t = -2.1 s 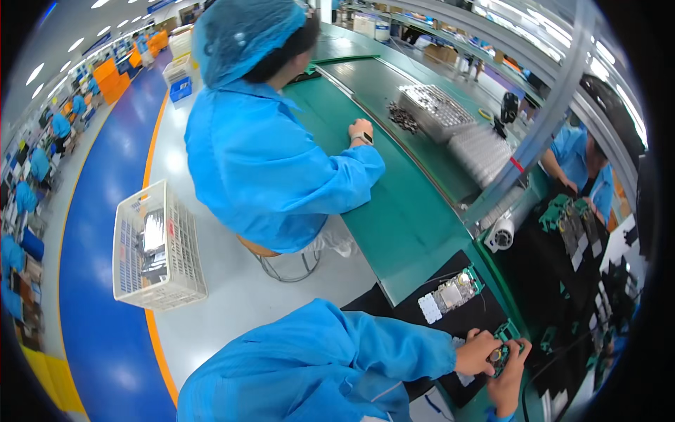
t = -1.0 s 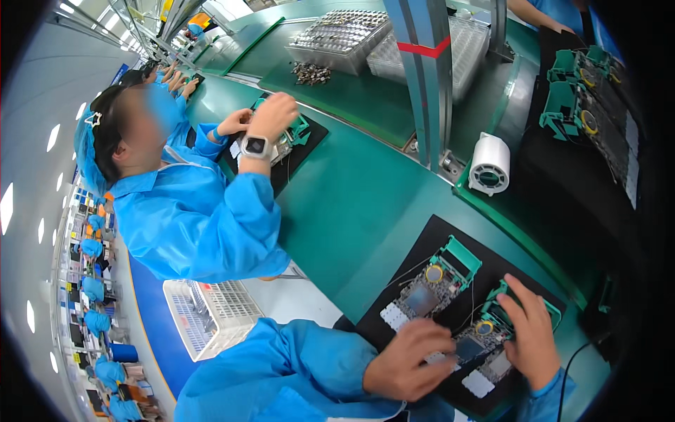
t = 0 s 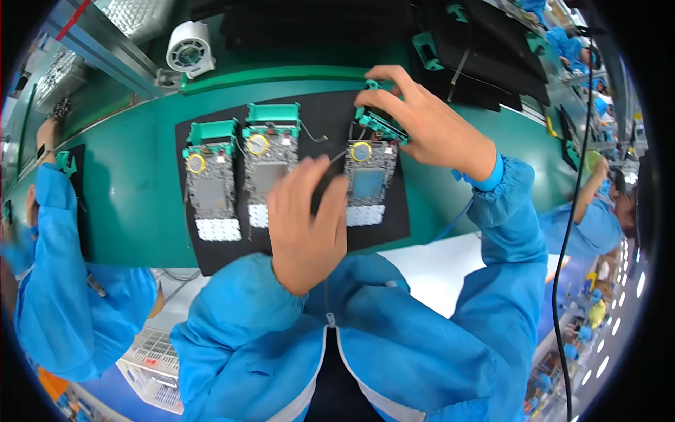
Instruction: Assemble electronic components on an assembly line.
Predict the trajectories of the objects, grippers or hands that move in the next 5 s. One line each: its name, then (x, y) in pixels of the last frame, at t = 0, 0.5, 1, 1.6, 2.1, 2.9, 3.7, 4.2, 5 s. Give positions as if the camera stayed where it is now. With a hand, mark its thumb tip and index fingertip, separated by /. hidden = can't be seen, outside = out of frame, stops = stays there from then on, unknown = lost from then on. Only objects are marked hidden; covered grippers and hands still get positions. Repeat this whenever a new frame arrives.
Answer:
black foam mat: (295, 174) (295, 174) (295, 174) (295, 174) (303, 191) (450, 175) (437, 151) stops
circuit board with green frame: (212, 181) (212, 181) (212, 181) (212, 181) (237, 171) (446, 115) (436, 115) stops
circuit board with green frame: (271, 164) (271, 164) (271, 164) (271, 164) (294, 178) (459, 154) (446, 153) stops
circuit board with green frame: (371, 169) (416, 200) (432, 194) (384, 179) (368, 196) (463, 212) stops
left hand: (336, 201)/(341, 178) (415, 219)/(396, 196) (438, 208)/(418, 163) (360, 231)/(336, 184) (206, 172)/(197, 157) (308, 167)/(316, 161) (244, 86)/(250, 60) (240, 102)/(263, 87) (227, 93)/(260, 90)
right hand: (402, 133)/(364, 100) (438, 189)/(419, 149) (448, 195)/(431, 159) (415, 151)/(372, 121) (413, 203)/(415, 182) (472, 231)/(465, 222) (224, 114)/(222, 84) (217, 153)/(225, 124) (176, 163)/(156, 150)

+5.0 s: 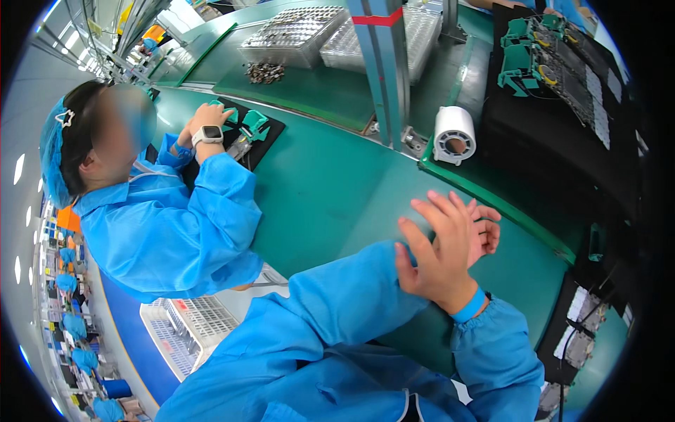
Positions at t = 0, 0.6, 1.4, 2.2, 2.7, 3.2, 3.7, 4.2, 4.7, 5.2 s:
black foam mat: (241, 142) (241, 142) (241, 142) (241, 142) (241, 142) (241, 142) (241, 142) (241, 142) (241, 142) (293, 189)
left hand: (467, 199)/(495, 216) (460, 202)/(458, 173) (466, 210)/(460, 171) (472, 216)/(467, 182) (474, 216)/(472, 187) (475, 218)/(474, 189) (476, 219)/(474, 191) (477, 219)/(477, 192) (366, 291)/(366, 277) (313, 259)/(310, 238)
right hand: (402, 245)/(397, 222) (458, 209)/(491, 181) (453, 209)/(468, 181) (454, 210)/(462, 188) (453, 212)/(461, 191) (454, 213)/(461, 190) (453, 213)/(461, 191) (453, 211)/(461, 189) (458, 203)/(462, 188) (461, 198)/(467, 182)

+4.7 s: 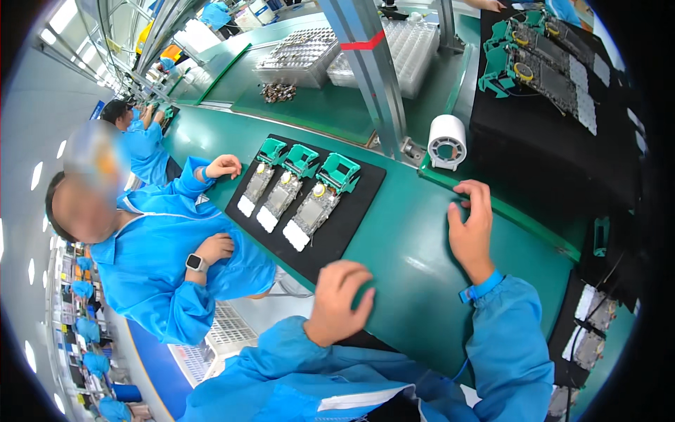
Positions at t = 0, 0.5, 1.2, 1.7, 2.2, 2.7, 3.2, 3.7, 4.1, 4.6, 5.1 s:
black foam mat: (306, 206) (302, 207) (376, 266) stops
circuit board with green frame: (260, 177) (260, 177) (295, 249) (331, 244) (305, 248) (275, 246) (281, 246) (269, 241) (298, 230) (310, 240) (318, 248)
circuit board with green frame: (286, 189) (286, 189) (331, 266) (296, 284) stops
circuit board with green frame: (320, 203) (320, 203) (398, 269) (399, 301) stops
left hand: (369, 291)/(368, 276) (322, 263)/(319, 242) (376, 371)/(375, 360) (338, 237)/(328, 208) (311, 238)/(307, 197) (302, 240)/(295, 193) (325, 273)/(330, 207) (319, 263)/(320, 242) (338, 248)/(339, 228) (348, 265)/(347, 238) (379, 285)/(363, 240)
right hand: (456, 206)/(459, 191) (459, 202)/(464, 185) (482, 280)/(507, 247) (355, 212)/(355, 172) (341, 229)/(334, 212) (331, 243)/(340, 255) (366, 271)/(331, 197) (367, 254)/(328, 194) (352, 248)/(333, 189) (366, 261)/(348, 204) (389, 271)/(366, 220)

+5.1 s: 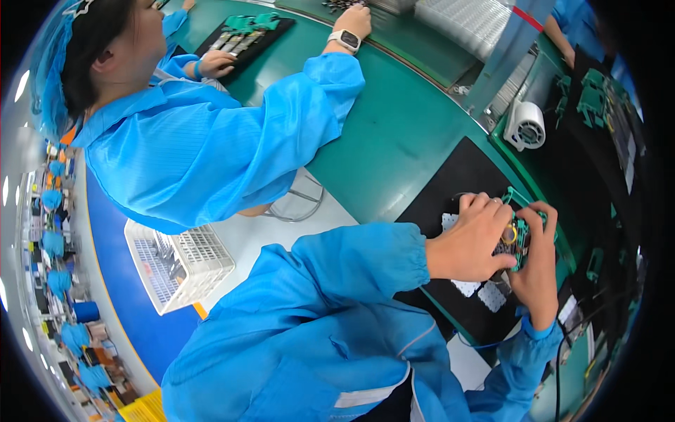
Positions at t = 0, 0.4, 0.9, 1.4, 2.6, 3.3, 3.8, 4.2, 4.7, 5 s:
circuit board with green frame: (506, 234) (509, 225) (459, 218) (481, 226) stops
circuit board with green frame: (471, 280) (471, 280) (482, 256) (517, 275) (526, 270) (521, 296) (525, 280) (528, 289) (536, 292) (538, 293)
left hand: (506, 266)/(504, 226) (506, 245)/(493, 211) (454, 218)/(434, 199) (502, 283)/(521, 268) (502, 274)/(507, 263) (516, 278)/(528, 277) (520, 299)/(517, 276) (523, 305)/(528, 276) (528, 311)/(536, 276) (530, 311)/(538, 276)
right hand: (515, 256)/(522, 215) (515, 266)/(537, 182) (527, 239)/(508, 204) (530, 285)/(541, 248) (512, 273)/(540, 246) (520, 293)/(548, 268) (533, 289)/(557, 261) (533, 304)/(549, 270) stops

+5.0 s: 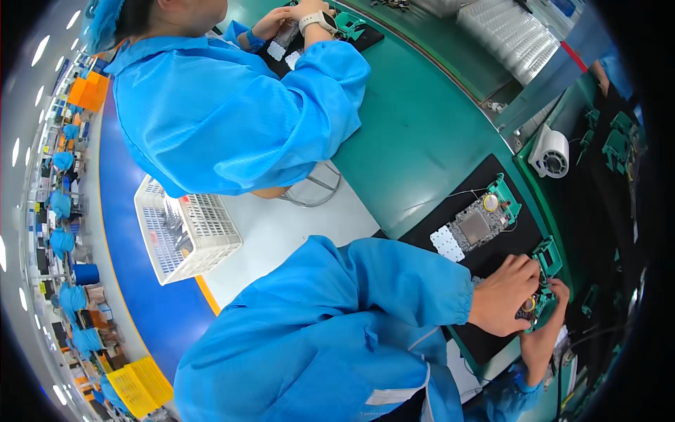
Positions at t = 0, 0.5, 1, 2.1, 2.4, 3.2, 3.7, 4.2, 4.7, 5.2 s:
black foam mat: (480, 258) (480, 258) (480, 258) (480, 258) (480, 258) (480, 258) (480, 258) (492, 261) (486, 266) (518, 292)
circuit board with green frame: (477, 222) (477, 222) (477, 222) (477, 222) (477, 222) (477, 222) (477, 222) (482, 226) (481, 244) (520, 276)
circuit board with green frame: (530, 306) (532, 311) (519, 293) (499, 250) (499, 250) (499, 250) (499, 250) (503, 249) (500, 270) (540, 297)
circuit board with green frame: (540, 269) (540, 269) (540, 269) (532, 299) (535, 328) (533, 330) (540, 337) (520, 290) (509, 308) (555, 325)
left hand: (519, 326)/(533, 288) (519, 333)/(534, 295) (514, 310)/(525, 273) (512, 307)/(536, 299) (518, 329)/(530, 315) (522, 351)/(535, 320) (528, 354)/(537, 328) (488, 221)/(487, 187) (485, 210)/(488, 183) (485, 216)/(490, 191)
right hand: (525, 314)/(550, 286) (525, 326)/(547, 297) (521, 306)/(538, 275) (549, 309)/(560, 271) (540, 338)/(564, 310) (532, 346)/(555, 316) (534, 345)/(554, 322) (539, 301)/(558, 266) (507, 352)/(517, 342) (500, 417)/(526, 375)

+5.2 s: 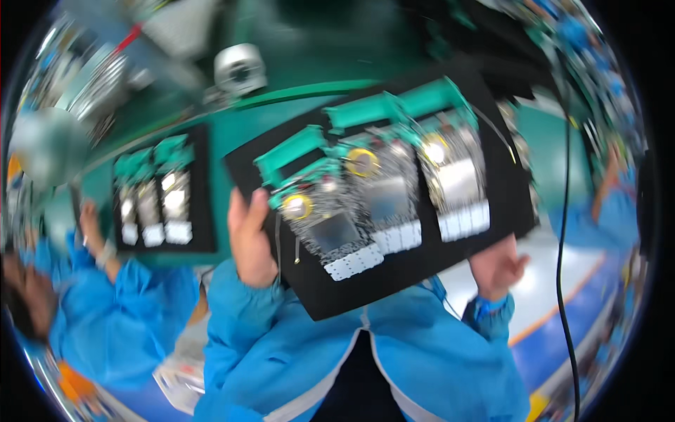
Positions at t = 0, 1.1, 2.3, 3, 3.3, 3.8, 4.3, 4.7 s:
black foam mat: (380, 185) (509, 180) (410, 145) (385, 46) (386, 17) stops
circuit board with green frame: (316, 206) (519, 236) (401, 213) (376, 59) (388, 23) stops
circuit board with green frame: (380, 179) (521, 194) (403, 154) (360, 30) (386, 3) stops
circuit board with green frame: (448, 164) (523, 151) (417, 84) (358, 2) outside stops
black foam mat: (163, 192) (163, 192) (163, 192) (163, 192) (171, 195) (159, 211) (196, 197) (175, 201)
circuit board with green frame: (129, 200) (129, 200) (129, 200) (129, 200) (129, 200) (131, 206) (164, 194) (188, 202)
circuit board with green frame: (149, 198) (149, 198) (149, 198) (149, 198) (149, 198) (149, 209) (194, 196) (182, 211)
circuit board with green frame: (175, 192) (175, 192) (175, 192) (175, 192) (175, 192) (172, 203) (205, 196) (200, 203)
left hand: (258, 192)/(251, 165) (490, 257)/(475, 259) (339, 211)/(329, 186) (326, 94)/(331, 95) (247, 238)/(225, 221) (233, 246)/(225, 239) (156, 226)/(147, 215) (170, 208)/(148, 181)
right hand: (530, 266)/(505, 211) (551, 160)/(548, 156) (485, 129)/(468, 126) (413, 107)/(392, 111) (393, 71)/(376, 75) (303, 186)/(290, 177) (308, 184)/(323, 151) (180, 178)/(139, 174)

